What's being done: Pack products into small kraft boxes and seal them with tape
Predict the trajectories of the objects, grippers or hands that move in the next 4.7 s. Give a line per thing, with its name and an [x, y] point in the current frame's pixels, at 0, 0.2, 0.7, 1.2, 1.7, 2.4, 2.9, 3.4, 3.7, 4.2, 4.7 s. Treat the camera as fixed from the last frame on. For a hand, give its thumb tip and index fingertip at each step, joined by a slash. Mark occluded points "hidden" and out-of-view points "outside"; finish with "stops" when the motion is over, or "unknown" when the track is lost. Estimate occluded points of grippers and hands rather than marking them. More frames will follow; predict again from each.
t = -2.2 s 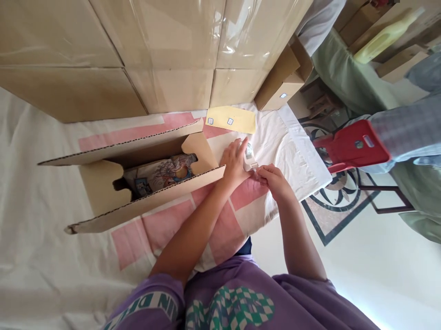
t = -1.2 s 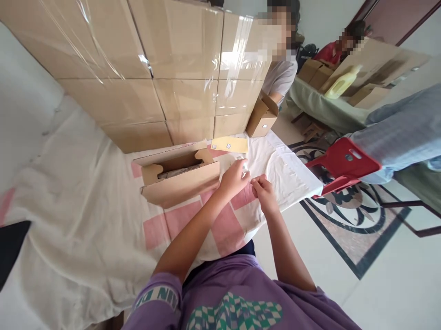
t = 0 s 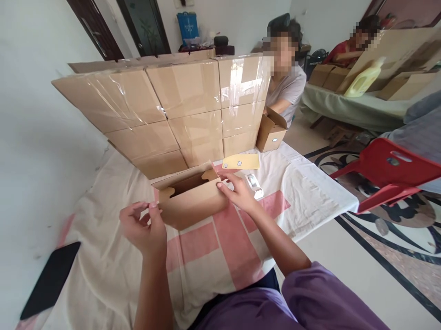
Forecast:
piece of clear tape: [150, 207] [160, 199] [161, 200] [167, 199] [185, 188] [192, 189] stops
left hand: [156, 204]/[142, 205] [169, 196]/[154, 193] [170, 198]/[158, 193] [169, 200]/[163, 200] [189, 188]/[179, 187] [195, 188]/[191, 187] [196, 191]/[191, 188] [195, 188]/[184, 186] [192, 183]/[183, 183] [197, 198]/[192, 193] [194, 200]/[192, 190]
right hand: [220, 184]/[217, 174] [217, 182]/[214, 173] [203, 184]/[199, 180] [208, 189]/[203, 181] [207, 191]/[204, 182] [208, 189]/[203, 183] [208, 190]/[203, 183] [207, 191]/[202, 184] [208, 190]/[202, 184] [226, 170]/[220, 169] [241, 162]/[241, 163]

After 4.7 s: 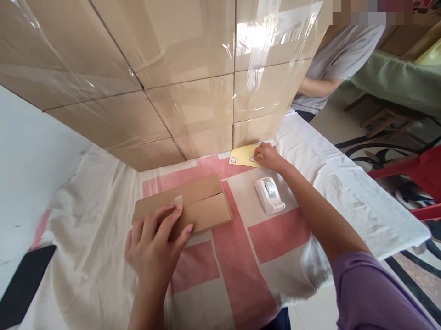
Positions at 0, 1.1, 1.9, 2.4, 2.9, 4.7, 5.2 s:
small kraft box with snack bag: [185, 209] [183, 214] [173, 221] [184, 209] [217, 231] hidden hidden
piece of clear tape: [178, 202] [165, 205] [158, 216] [174, 199] [214, 212] hidden hidden
small white label sticker: [252, 159] [223, 215] [213, 225] hidden hidden hidden hidden
small white label sticker: hidden hidden hidden hidden hidden [65, 152] [110, 138]
left hand: [184, 221]/[182, 207] [166, 228]/[165, 213] [216, 231]/[196, 230] [205, 232]/[192, 231] [229, 293]/[226, 294] unknown
right hand: [256, 157]/[255, 158] [227, 213]/[231, 213] [211, 226]/[206, 205] [213, 221]/[210, 204] [251, 266]/[259, 242] [215, 190]/[219, 183] [120, 242]/[122, 242]

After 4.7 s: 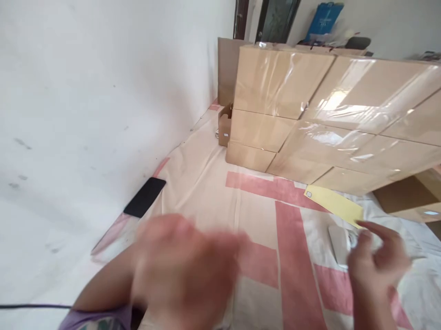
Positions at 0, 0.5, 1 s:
right hand: [336, 216]/[331, 211] [205, 206]/[205, 207] [206, 207]/[207, 208]

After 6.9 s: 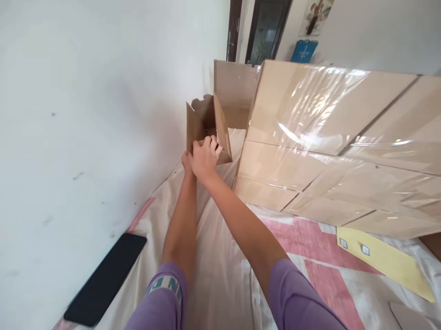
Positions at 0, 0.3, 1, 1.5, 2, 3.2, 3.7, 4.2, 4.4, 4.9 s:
small kraft box for drink carton: [208, 130] [192, 170] outside outside hidden hidden hidden hidden hidden hidden
right hand: [192, 151]/[194, 148] [192, 242]/[184, 215] unknown

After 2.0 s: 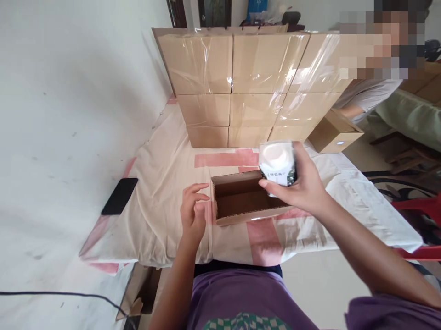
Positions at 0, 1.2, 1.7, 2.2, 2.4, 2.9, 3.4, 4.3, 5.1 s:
small kraft box for drink carton: [247, 197] [242, 193] [243, 192] [243, 193] [242, 191] [252, 194] [251, 198] [254, 202] [256, 201]
left hand: [203, 205]/[210, 202] [230, 223]/[219, 198] [231, 221]/[224, 196] [229, 222]/[218, 197] [228, 222]/[213, 196] [221, 216]/[228, 195] [217, 198]/[206, 180] [226, 203]/[235, 196] [255, 218]/[256, 195]

